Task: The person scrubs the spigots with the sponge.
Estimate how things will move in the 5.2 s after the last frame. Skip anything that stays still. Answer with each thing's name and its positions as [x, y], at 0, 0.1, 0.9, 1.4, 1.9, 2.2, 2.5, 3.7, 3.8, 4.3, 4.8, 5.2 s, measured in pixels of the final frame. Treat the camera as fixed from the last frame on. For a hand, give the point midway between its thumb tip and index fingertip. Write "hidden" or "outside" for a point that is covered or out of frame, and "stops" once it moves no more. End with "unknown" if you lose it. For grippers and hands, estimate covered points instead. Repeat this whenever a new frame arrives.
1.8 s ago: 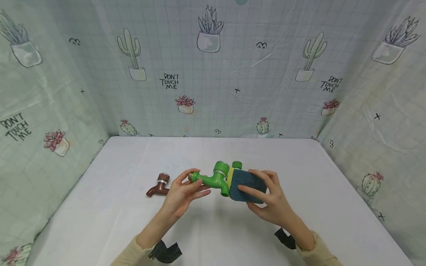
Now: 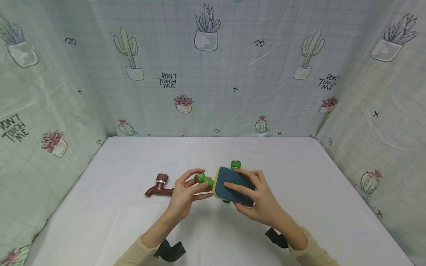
green plastic spigot: [211, 184] [213, 185] [211, 179] [210, 179] [209, 176] [205, 173] [203, 169] [197, 163] [197, 163] [198, 165] [198, 165] [202, 174]
blue and yellow sponge: [234, 186] [236, 187] [232, 191] [234, 193] [251, 195] [276, 187] [283, 185] [279, 187] [278, 187] [278, 187] [277, 187] [269, 187]
left hand: [205, 178] [204, 178] [204, 175] [202, 173] [197, 171] [193, 167] [192, 163] [205, 167] [206, 168] [209, 172] [209, 172] [199, 173]
right hand: [228, 194] [230, 196] [228, 202] [229, 204] [246, 203] [270, 192] [276, 191] [272, 192] [272, 192] [272, 192] [270, 192] [262, 192]

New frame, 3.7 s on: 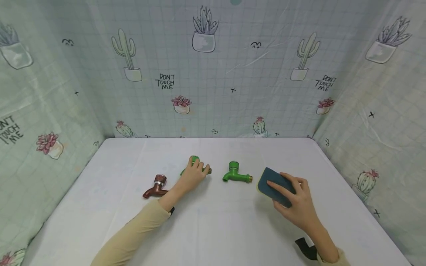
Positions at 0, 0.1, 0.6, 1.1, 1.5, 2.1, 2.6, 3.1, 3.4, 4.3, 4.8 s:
green plastic spigot: [195, 164] [194, 163] [196, 166] [196, 165] [199, 174] [192, 173] stops
brown spigot: [157, 191] [157, 191] [157, 191] [157, 191] [157, 191] [157, 191] [156, 192] [157, 191] [158, 192] [179, 190] [196, 184]
blue and yellow sponge: [277, 187] [277, 187] [276, 187] [275, 187] [267, 187] [257, 191] [257, 191] [258, 192] [257, 192] [253, 192] [242, 189]
left hand: [203, 168] [204, 169] [207, 173] [207, 173] [197, 175] [166, 185] [162, 188] [161, 187] [163, 188] [182, 183] [196, 182]
right hand: [270, 192] [270, 192] [270, 192] [269, 192] [260, 192] [250, 197] [250, 198] [250, 198] [250, 198] [245, 197] [236, 195]

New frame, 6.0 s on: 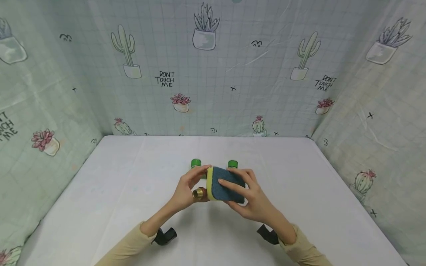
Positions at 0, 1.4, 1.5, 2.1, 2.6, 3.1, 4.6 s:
brown spigot: [204, 194] [217, 208] [218, 208] [218, 189] [220, 186] [210, 186] [213, 190]
blue and yellow sponge: [226, 185] [227, 190] [228, 190] [237, 182] [239, 177] [233, 185] [236, 193]
left hand: [210, 182] [207, 178] [208, 180] [205, 183] [204, 184] [204, 184] [203, 188]
right hand: [221, 192] [221, 197] [222, 197] [232, 188] [233, 182] [227, 192] [232, 201]

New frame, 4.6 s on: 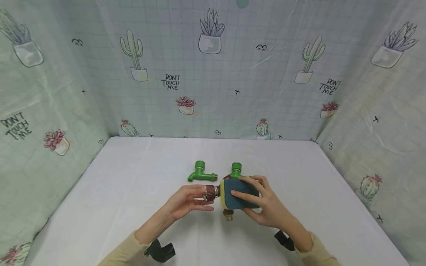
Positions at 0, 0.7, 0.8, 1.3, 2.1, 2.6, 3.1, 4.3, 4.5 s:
brown spigot: [217, 191] [218, 184] [218, 182] [214, 172] [216, 176] [220, 178] [217, 190] stops
blue and yellow sponge: [240, 194] [239, 190] [238, 190] [240, 194] [241, 190] [245, 187] [240, 190] [248, 195] [248, 195]
left hand: [207, 189] [207, 185] [206, 184] [201, 180] [207, 184] [208, 185] [212, 187] [207, 187] [212, 187]
right hand: [236, 202] [232, 197] [231, 199] [233, 201] [234, 197] [237, 194] [236, 197] [242, 203] [242, 202]

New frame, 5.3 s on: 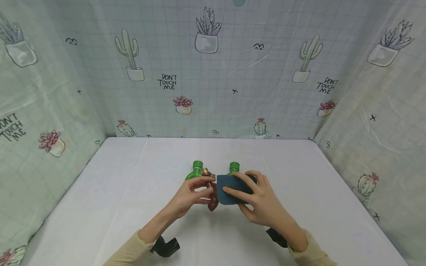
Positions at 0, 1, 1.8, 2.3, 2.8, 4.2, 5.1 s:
brown spigot: [213, 197] [213, 195] [209, 194] [211, 193] [211, 194] [212, 205] [214, 209]
blue and yellow sponge: [235, 189] [236, 194] [243, 193] [237, 195] [243, 196] [246, 196] [236, 185]
left hand: [212, 186] [206, 178] [202, 181] [205, 181] [203, 180] [213, 188] [215, 193]
right hand: [230, 198] [233, 203] [239, 203] [233, 205] [240, 206] [240, 202] [237, 187]

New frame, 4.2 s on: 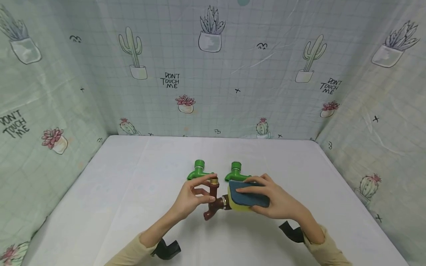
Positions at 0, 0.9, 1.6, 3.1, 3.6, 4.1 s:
brown spigot: [214, 204] [216, 209] [217, 215] [221, 206] [215, 190] [216, 187]
blue and yellow sponge: [248, 196] [239, 184] [237, 193] [234, 189] [238, 195] [247, 192]
left hand: [215, 187] [218, 192] [219, 199] [216, 186] [206, 178] [202, 176]
right hand: [242, 201] [240, 187] [236, 197] [232, 195] [234, 197] [242, 196]

